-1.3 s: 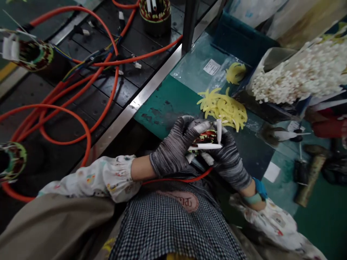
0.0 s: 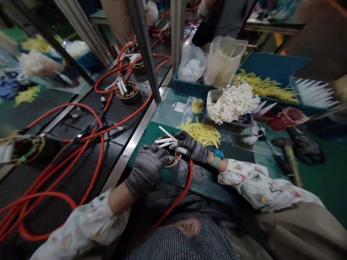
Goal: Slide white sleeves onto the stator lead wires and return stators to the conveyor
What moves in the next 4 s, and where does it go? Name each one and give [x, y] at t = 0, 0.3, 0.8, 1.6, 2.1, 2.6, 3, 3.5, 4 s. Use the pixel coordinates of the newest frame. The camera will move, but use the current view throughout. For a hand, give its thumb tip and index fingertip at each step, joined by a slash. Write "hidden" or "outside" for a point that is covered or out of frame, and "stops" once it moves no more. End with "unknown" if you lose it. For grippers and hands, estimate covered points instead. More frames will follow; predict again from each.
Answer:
thin white cable tie: hidden hidden hidden [189, 159] [175, 168] [178, 176] [172, 151] [174, 151] [177, 151]
left hand: [164, 159]/[172, 151] [170, 164]/[172, 158] [172, 161]/[171, 158] [175, 164]/[173, 160] [175, 166]/[173, 162] [174, 165]/[174, 162] stops

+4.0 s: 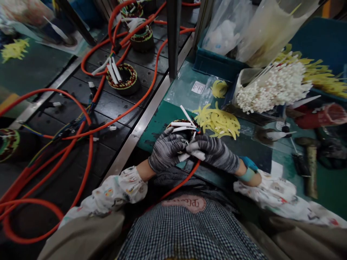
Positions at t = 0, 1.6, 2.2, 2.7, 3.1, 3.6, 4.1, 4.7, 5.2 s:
wound stator with orange cable and white sleeves: [183, 137] [179, 137] [169, 134] [172, 133] stops
thin white cable tie: [192, 138] [190, 136] [173, 124] stops
thin white cable tie: hidden hidden hidden [226, 105] [183, 146] [177, 149] [172, 151] hidden hidden
left hand: [189, 152]/[189, 148] [176, 151]/[182, 144] [165, 145]/[167, 142] [171, 146]/[169, 144] [173, 147]/[170, 144] [172, 149]/[170, 143] [170, 149]/[170, 146] [172, 151]/[171, 146] [172, 152]/[172, 144]
right hand: [189, 149]/[185, 150] [192, 133]/[188, 127] [220, 105]/[221, 98] [235, 101]/[234, 99] [208, 138]/[207, 140] unknown

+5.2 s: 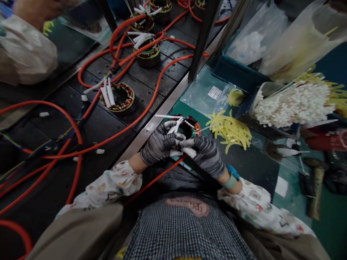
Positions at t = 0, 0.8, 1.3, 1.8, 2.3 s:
wound stator with orange cable and white sleeves: [186, 133] [182, 135] [182, 135] [184, 148] [185, 152]
small white glue bottle with nozzle: [288, 152] [288, 152] [256, 158] [223, 163] [190, 168]
thin white cable tie: [189, 124] [189, 125] [190, 128] [203, 163] [205, 164]
thin white cable tie: hidden [173, 155] [170, 150] [177, 176] [180, 181]
left hand: [182, 152]/[183, 145] [171, 146]/[171, 141] [186, 129]/[188, 122] [178, 146]/[182, 130] [177, 160]/[185, 143]
right hand: [181, 148]/[177, 148] [233, 133]/[229, 133] unknown

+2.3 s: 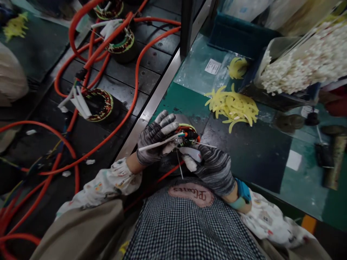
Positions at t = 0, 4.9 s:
wound stator with orange cable and white sleeves: [183, 136] [88, 88]
wound stator with orange cable and white sleeves: [98, 106] [197, 130]
small white glue bottle with nozzle: [190, 152] [298, 119]
left hand: [175, 145]/[180, 126] [143, 162]/[140, 165]
right hand: [182, 155]/[179, 148] [216, 191]/[212, 183]

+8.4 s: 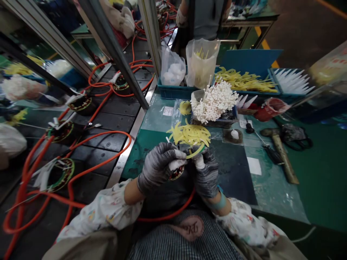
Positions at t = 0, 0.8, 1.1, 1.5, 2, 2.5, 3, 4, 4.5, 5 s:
wound stator with orange cable and white sleeves: [175, 168] [167, 164] [168, 165] [169, 173] [167, 176] [175, 176] [178, 176] [192, 167] [189, 169] [162, 164]
left hand: [182, 157]/[183, 157] [168, 164]/[166, 147] [171, 161]/[165, 153] [165, 176]/[159, 161] [164, 198]/[155, 164] [175, 196]/[163, 164] [185, 203]/[170, 163] [194, 186]/[187, 160] [190, 185]/[182, 158] [162, 172]/[157, 146]
right hand: [191, 148]/[187, 148] [169, 167]/[164, 158] [164, 178]/[159, 169] [166, 189]/[158, 184] [164, 189]/[158, 184] [178, 176]/[179, 154] [181, 182]/[185, 156] [191, 180]/[189, 158] [185, 178]/[186, 151] [162, 162]/[160, 152]

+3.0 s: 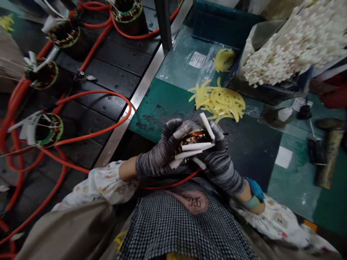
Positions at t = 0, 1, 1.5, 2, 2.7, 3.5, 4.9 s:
wound stator with orange cable and white sleeves: [194, 143] [212, 138] [209, 139] [175, 126] [172, 121] [175, 124] [171, 124]
thin white cable tie: hidden hidden hidden hidden hidden [192, 138] [177, 130]
left hand: [194, 171]/[191, 126] [210, 158]/[215, 128] [204, 156]/[209, 123] [173, 134]/[175, 102] [172, 135]/[179, 130] [180, 137]/[179, 130] [179, 137]/[181, 132]
right hand: [192, 150]/[208, 123] [202, 151]/[209, 127] [197, 148]/[209, 119] [176, 123]/[175, 112] [266, 84]/[286, 70] [219, 132]/[224, 137] [172, 126]/[173, 125]

